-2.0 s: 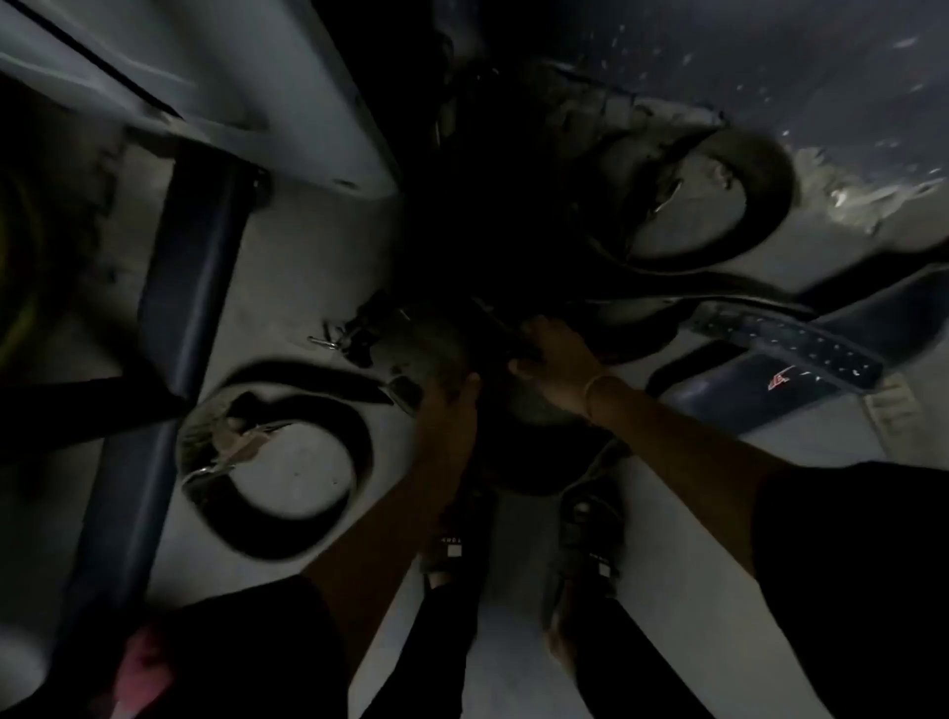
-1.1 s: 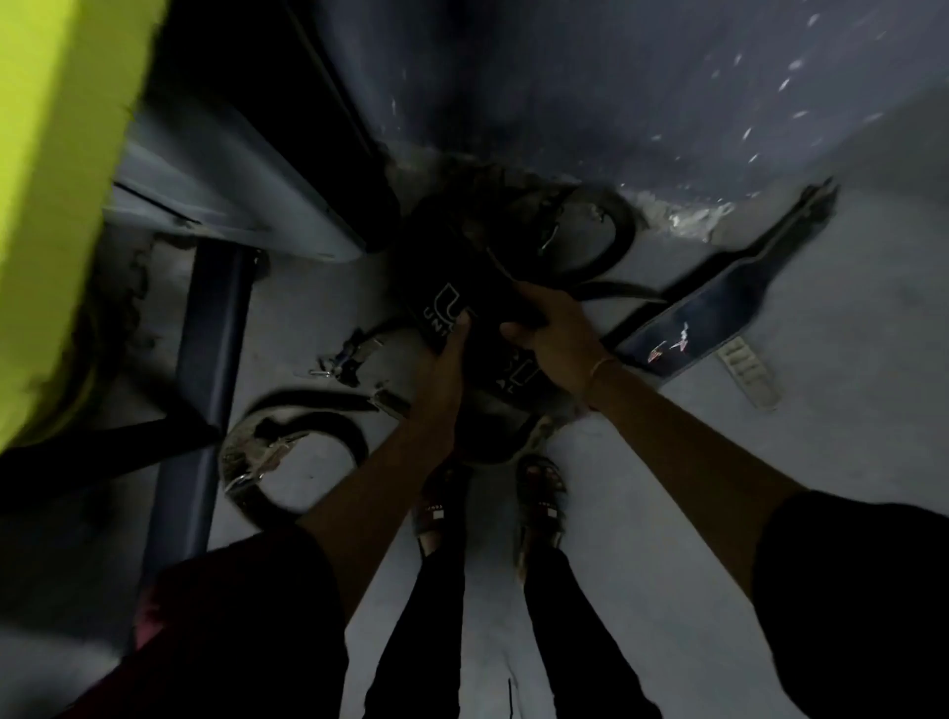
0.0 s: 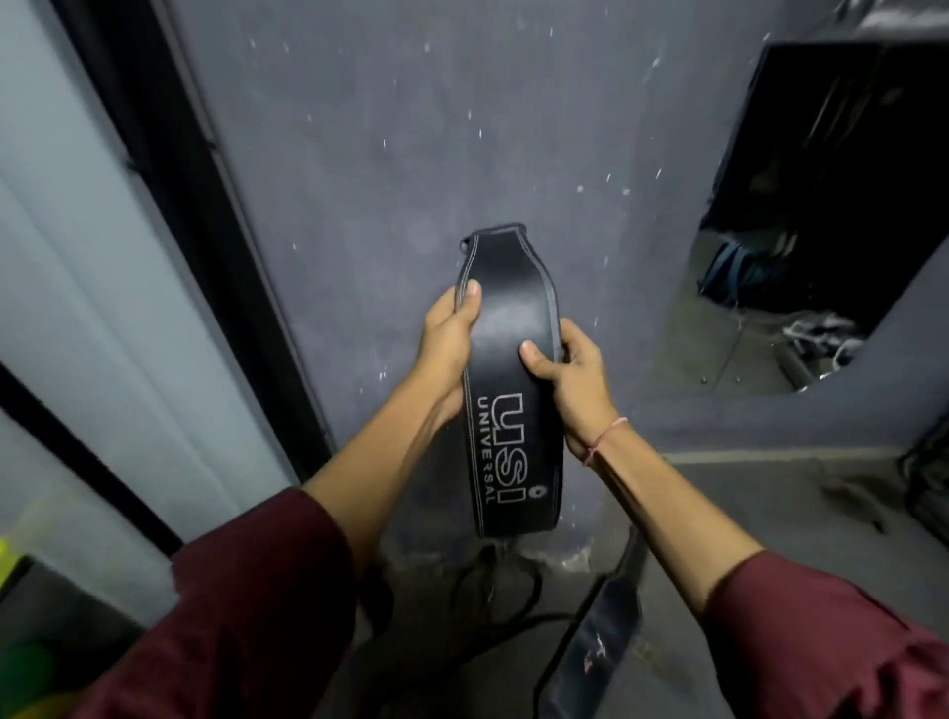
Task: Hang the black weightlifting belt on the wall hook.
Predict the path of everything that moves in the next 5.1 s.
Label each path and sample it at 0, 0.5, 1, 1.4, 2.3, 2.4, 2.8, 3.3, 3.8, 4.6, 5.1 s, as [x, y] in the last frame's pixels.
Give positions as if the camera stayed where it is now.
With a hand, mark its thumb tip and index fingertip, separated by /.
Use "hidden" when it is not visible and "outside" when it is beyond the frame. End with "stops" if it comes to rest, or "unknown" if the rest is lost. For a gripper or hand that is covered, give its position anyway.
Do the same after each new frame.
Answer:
black USI weightlifting belt: [513, 433] [542, 333] [561, 285] [567, 226] [537, 125] [526, 116] [544, 60] [531, 119] [512, 127] [533, 77] [538, 130]
left hand: [480, 291]/[497, 293] [519, 157]/[535, 146] [529, 62]/[554, 68] [558, 39]/[540, 71] [478, 0]/[483, 13] outside outside [500, 98]/[493, 141] [481, 98]/[474, 154] [544, 215]/[503, 199] [503, 50]/[489, 122]
right hand: [520, 351]/[522, 336] [560, 152]/[556, 146] [581, 116]/[572, 96] [580, 145]/[587, 107] [541, 207]/[539, 186] [530, 289]/[530, 256] [544, 161]/[560, 98] [524, 256]/[531, 211] [512, 317]/[514, 281] [537, 86]/[532, 77] [541, 158]/[544, 114]

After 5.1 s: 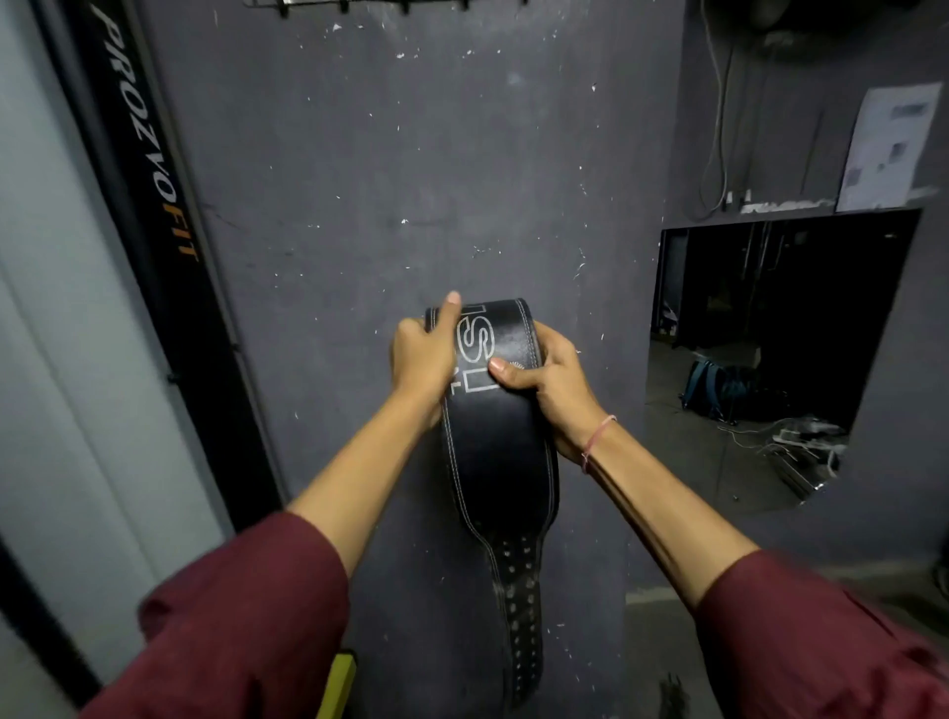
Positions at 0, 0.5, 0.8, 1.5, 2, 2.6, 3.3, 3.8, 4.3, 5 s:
black USI weightlifting belt: [486, 341] [493, 383] [487, 391] [504, 449] [522, 529] [498, 533] [502, 518] [526, 559] [496, 537] [547, 607]
left hand: [457, 292]/[452, 331] [472, 332]/[466, 326] [469, 339]/[457, 323] [475, 368]/[468, 363] [478, 333]/[470, 332] [480, 353]/[483, 347] [471, 313]/[482, 346] [473, 324]/[482, 328] [487, 314]/[494, 296] [470, 240]/[499, 272]
right hand: [489, 366]/[488, 332] [500, 491]/[492, 455] [494, 364]/[497, 353] [494, 349]/[499, 337] [518, 499]/[515, 465] [507, 452]/[510, 418] [497, 404]/[501, 381] [496, 398]/[500, 391] [503, 457]/[508, 399] [514, 334]/[512, 312]

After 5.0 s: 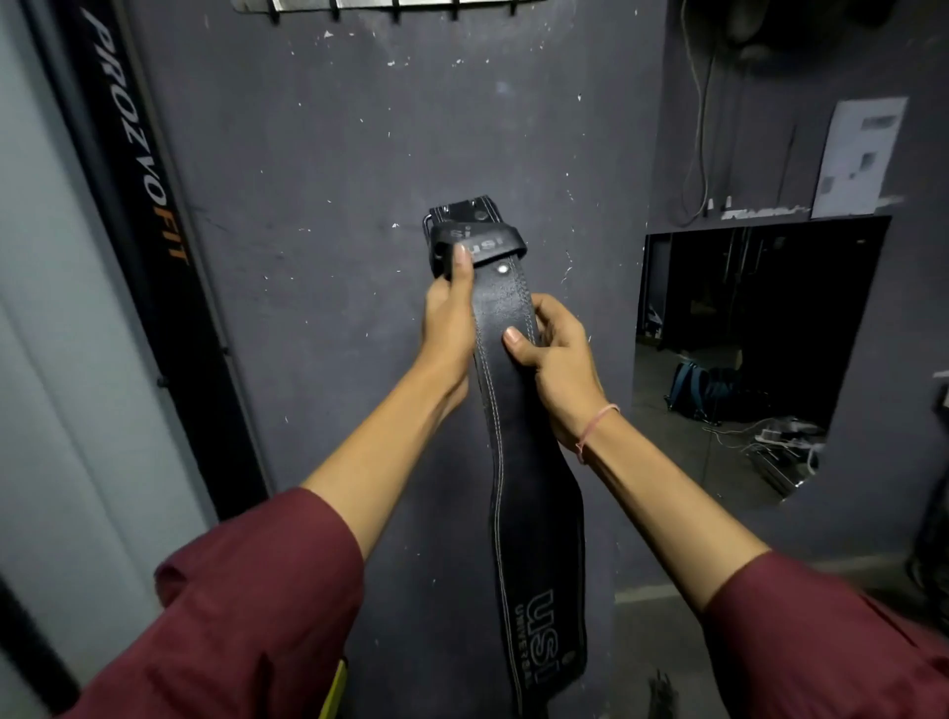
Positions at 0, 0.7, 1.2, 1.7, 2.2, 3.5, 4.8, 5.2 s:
black USI weightlifting belt: [540, 600] [510, 626] [500, 559] [528, 583] [520, 617] [494, 441] [518, 262] [524, 282]
left hand: [463, 244]/[491, 275] [501, 273]/[507, 276] [513, 416]/[494, 428] [542, 436]/[523, 404] [485, 238]/[508, 264] [469, 215]/[448, 204] [496, 6]/[486, 33] [499, 59]/[486, 65]
right hand: [505, 336]/[503, 314] [520, 363]/[520, 333] [530, 268]/[528, 268] [533, 277]/[528, 266] [520, 349]/[519, 325] [500, 207]/[509, 191] outside [533, 55]/[535, 60]

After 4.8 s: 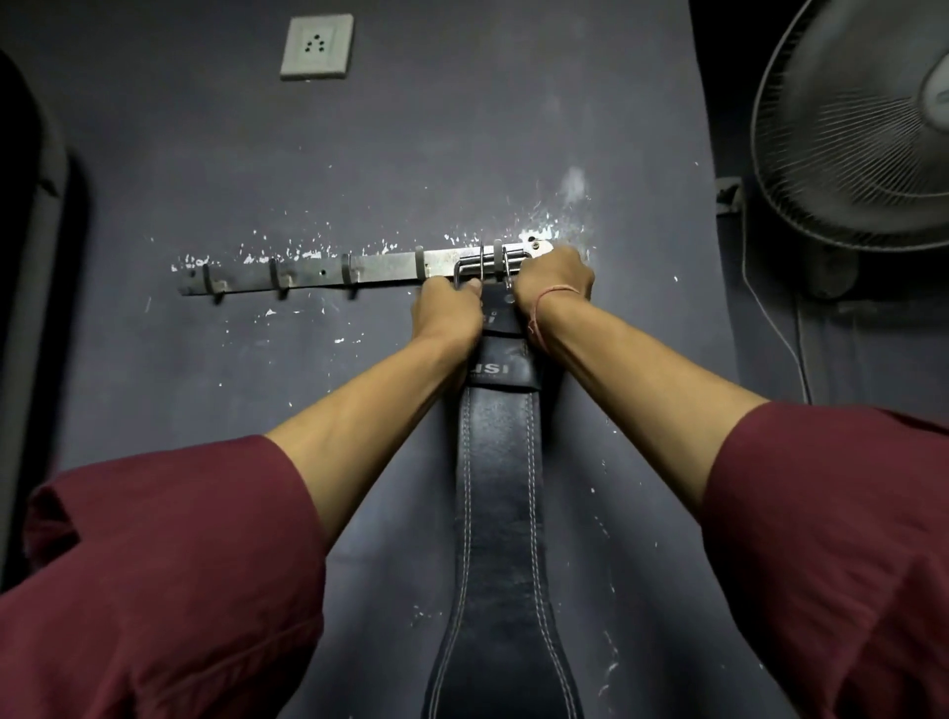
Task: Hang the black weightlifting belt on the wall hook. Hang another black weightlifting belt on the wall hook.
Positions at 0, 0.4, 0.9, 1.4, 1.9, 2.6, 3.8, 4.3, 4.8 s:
black USI weightlifting belt: [501, 652] outside outside outside stops
left hand: [472, 276]/[468, 303] [467, 336]/[459, 339] [433, 590]/[428, 545] outside unknown
right hand: [544, 266]/[543, 263] [517, 330]/[529, 333] [508, 594]/[534, 571] outside unknown

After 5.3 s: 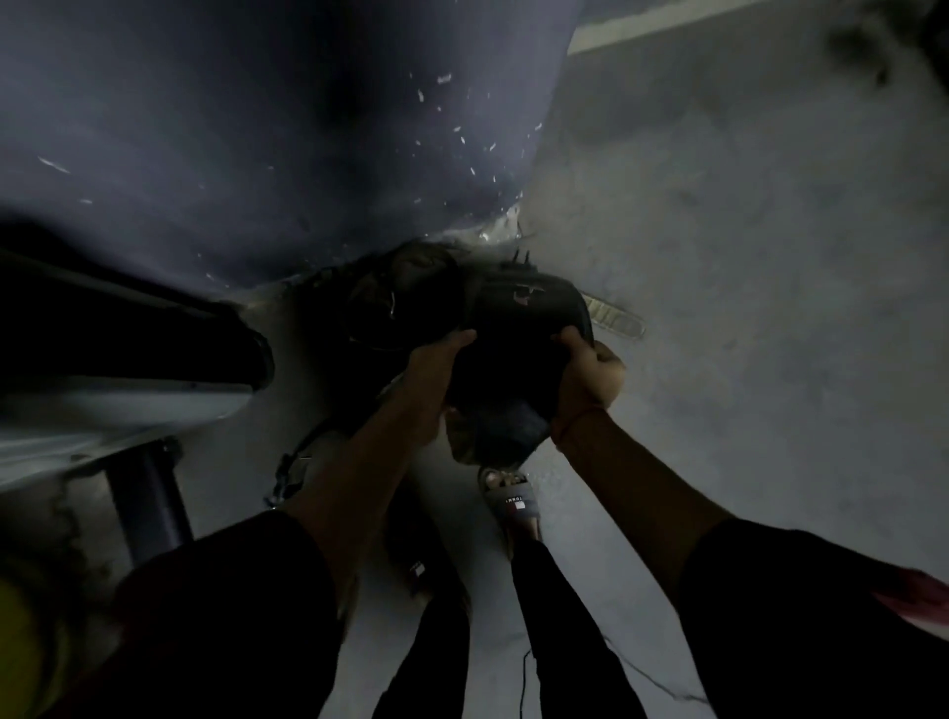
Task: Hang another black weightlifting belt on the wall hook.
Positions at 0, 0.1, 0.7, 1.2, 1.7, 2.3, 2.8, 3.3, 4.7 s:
wide black belt with red logo: [519, 311] [512, 306] [469, 319] hidden hidden hidden hidden hidden hidden
left hand: [479, 334]/[475, 346] [473, 310]/[466, 323] [411, 325]/[358, 267] unknown
right hand: [558, 333]/[558, 349] [553, 322]/[554, 334] [553, 160]/[603, 256] unknown

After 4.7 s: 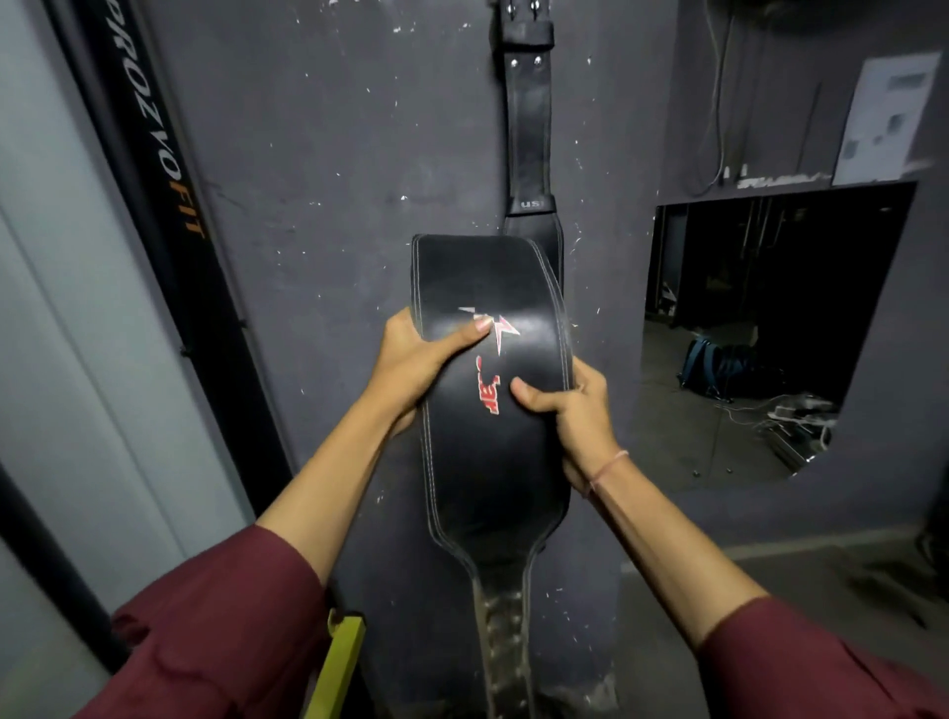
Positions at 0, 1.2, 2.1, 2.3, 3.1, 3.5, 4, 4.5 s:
wide black belt with red logo: [492, 360] [443, 357] [488, 384] [490, 410] [490, 488] [492, 495] [493, 540] [523, 572]
left hand: [486, 329]/[472, 311] [439, 364]/[425, 360] [462, 369]/[456, 350] [468, 394]/[459, 365] [434, 345]/[437, 354] [447, 355]/[443, 347] [443, 343]/[466, 363] [481, 379]/[482, 341]
right hand: [510, 392]/[517, 363] [479, 482]/[491, 438] [513, 512]/[524, 437] [505, 450]/[523, 401] [488, 427]/[513, 369] [499, 461]/[511, 410] [496, 369]/[507, 343] [529, 478]/[535, 439]

